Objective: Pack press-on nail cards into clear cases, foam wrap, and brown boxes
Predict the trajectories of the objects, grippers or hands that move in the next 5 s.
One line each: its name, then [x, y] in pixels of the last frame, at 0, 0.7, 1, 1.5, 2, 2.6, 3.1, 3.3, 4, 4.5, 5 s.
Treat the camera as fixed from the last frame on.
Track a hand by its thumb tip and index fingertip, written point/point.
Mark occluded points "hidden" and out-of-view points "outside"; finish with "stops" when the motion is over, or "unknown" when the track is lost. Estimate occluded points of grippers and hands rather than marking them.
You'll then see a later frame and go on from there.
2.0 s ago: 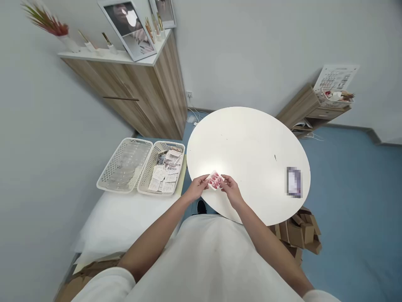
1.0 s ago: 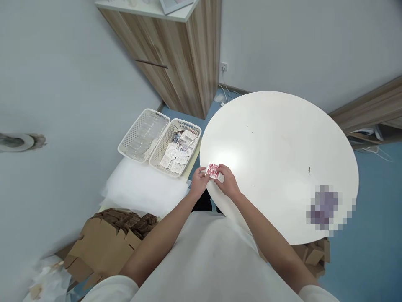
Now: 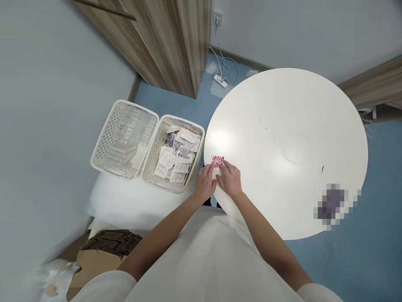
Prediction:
clear hinged plastic case: hidden hidden hidden hidden [133, 174] [141, 151] [129, 157] [119, 177] [238, 256] [294, 236] [311, 238]
left hand: [215, 179]/[215, 165] [211, 214]/[206, 201] [198, 237]/[195, 223] [152, 255]/[150, 237] [133, 185]/[132, 174] [141, 154]/[136, 140] [133, 162]/[123, 147] [122, 178]/[111, 166] [226, 262]/[221, 236] [288, 232]/[278, 216] [316, 243]/[305, 229]
right hand: [219, 176]/[219, 165] [230, 204]/[226, 191] [215, 214]/[209, 204] [166, 228]/[163, 215] [142, 166]/[142, 156] [143, 158]/[146, 155] [134, 159]/[126, 160] [132, 177]/[122, 177] [258, 273]/[255, 253] [309, 252]/[302, 237] [307, 249]/[307, 237]

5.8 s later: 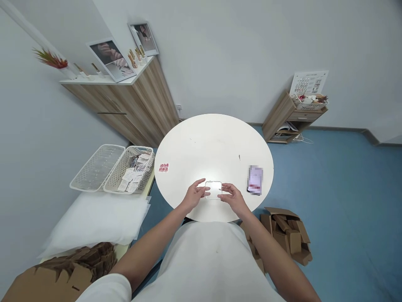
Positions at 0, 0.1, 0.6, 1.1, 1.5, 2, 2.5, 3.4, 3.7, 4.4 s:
clear hinged plastic case: [214, 190] [214, 191] [216, 190] [216, 191] [219, 191] [223, 192] [221, 193] [210, 187] [211, 186] [212, 182]
left hand: [207, 188]/[206, 180] [207, 188]/[206, 182] [213, 206]/[208, 180] [214, 203]/[212, 182] [216, 202]/[213, 181] [219, 205]/[217, 183] [215, 200]/[214, 189] [205, 197]/[204, 191] [205, 198]/[205, 191] [207, 196]/[205, 188]
right hand: [221, 196]/[222, 186] [221, 197]/[222, 187] [223, 196]/[225, 186] [222, 207]/[220, 186] [224, 203]/[223, 188] [227, 202]/[227, 190] [227, 192]/[225, 186] [213, 198]/[216, 189] stops

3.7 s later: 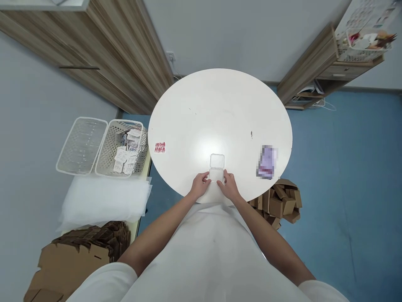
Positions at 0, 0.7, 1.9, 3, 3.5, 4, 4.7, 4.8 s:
card of red press-on nails: [160, 147] [160, 147] [160, 147] [160, 149] [190, 163] [216, 172] stops
left hand: [210, 181]/[209, 173] [211, 179]/[209, 170] [161, 164]/[159, 157] [160, 158]/[158, 144] [187, 171]/[188, 157] [211, 179]/[212, 165] stops
right hand: [219, 181]/[224, 169] [222, 180]/[222, 170] [186, 168]/[186, 158] [168, 156]/[169, 143] [197, 170]/[199, 157] [220, 179]/[221, 166] stops

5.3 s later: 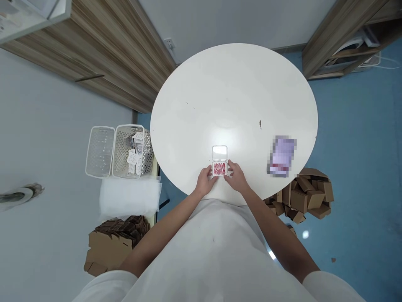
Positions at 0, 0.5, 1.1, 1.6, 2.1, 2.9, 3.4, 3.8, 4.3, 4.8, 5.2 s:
card of red press-on nails: [219, 169] [208, 179] [189, 201] [187, 212] [189, 210] [215, 198] [212, 191] [192, 179] [160, 155] [160, 146] [160, 144]
clear hinged plastic case: [219, 162] [209, 173] [190, 193] [188, 202] [190, 209] [215, 197] [212, 190] [193, 179] [160, 155] [160, 146] [161, 145]
left hand: [217, 177]/[212, 165] [206, 182]/[203, 176] [182, 198]/[186, 191] [180, 208]/[185, 200] [183, 207]/[188, 201] [203, 196]/[210, 188] [209, 200]/[206, 181] [189, 188]/[189, 174] [161, 163]/[159, 154] [162, 155]/[159, 144] [163, 156]/[159, 144]
right hand: [226, 176]/[228, 159] [215, 185]/[216, 169] [201, 200]/[207, 185] [197, 206]/[202, 192] [203, 208]/[204, 196] [227, 203]/[232, 181] [223, 198]/[225, 178] [200, 185]/[204, 171] [166, 162]/[173, 153] [164, 154]/[172, 142] [165, 155]/[173, 140]

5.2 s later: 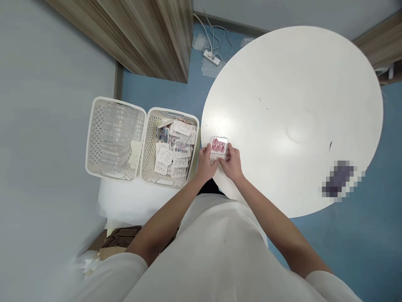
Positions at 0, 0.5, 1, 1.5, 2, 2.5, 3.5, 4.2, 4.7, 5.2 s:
white foam wrap sheet: hidden hidden hidden hidden [152, 189] [152, 189] [142, 199] [155, 206] [227, 188] [274, 171]
left hand: [217, 161]/[211, 143] [218, 168]/[205, 152] [217, 213]/[209, 199] [186, 232]/[178, 222] [169, 224]/[161, 212] [165, 201]/[160, 196] [150, 216]/[156, 215] [165, 230]/[151, 224] [215, 203]/[206, 190] [258, 184]/[251, 170]
right hand: [220, 159]/[229, 142] [222, 168]/[233, 147] [235, 204]/[230, 190] [193, 220]/[190, 208] [176, 219]/[172, 207] [167, 197]/[161, 191] [164, 211]/[160, 193] [179, 223]/[172, 215] [259, 212]/[255, 205] [297, 188]/[295, 181]

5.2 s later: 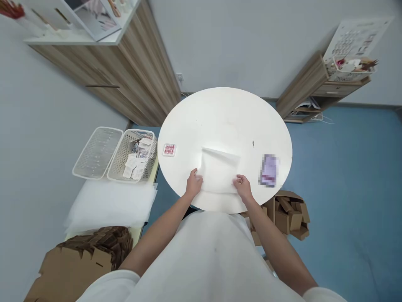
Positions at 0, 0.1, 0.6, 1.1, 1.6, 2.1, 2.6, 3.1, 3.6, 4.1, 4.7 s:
card of red press-on nails: [169, 149] [169, 149] [169, 149] [169, 149] [169, 149] [175, 153] [217, 180] [233, 185] [220, 184] [214, 187] [213, 186]
clear hinged plastic case: [169, 149] [169, 149] [169, 149] [169, 149] [169, 149] [175, 153] [217, 180] [233, 184] [220, 184] [214, 187] [213, 186]
left hand: [201, 179]/[197, 169] [203, 180]/[198, 170] [206, 184]/[206, 174] [207, 185]/[207, 176] [172, 164]/[167, 155] [172, 164]/[170, 154] [211, 189]/[214, 180] [228, 198]/[230, 189] [211, 197]/[216, 188] [204, 197]/[212, 187] [207, 196]/[213, 186]
right hand: [235, 180]/[236, 176] [236, 181]/[238, 174] [229, 186]/[227, 176] [230, 186]/[230, 175] [184, 168]/[186, 159] [173, 166]/[179, 155] [226, 189]/[224, 181] [241, 190]/[236, 182] [226, 198]/[224, 185] [218, 199]/[217, 186] [220, 195]/[218, 188]

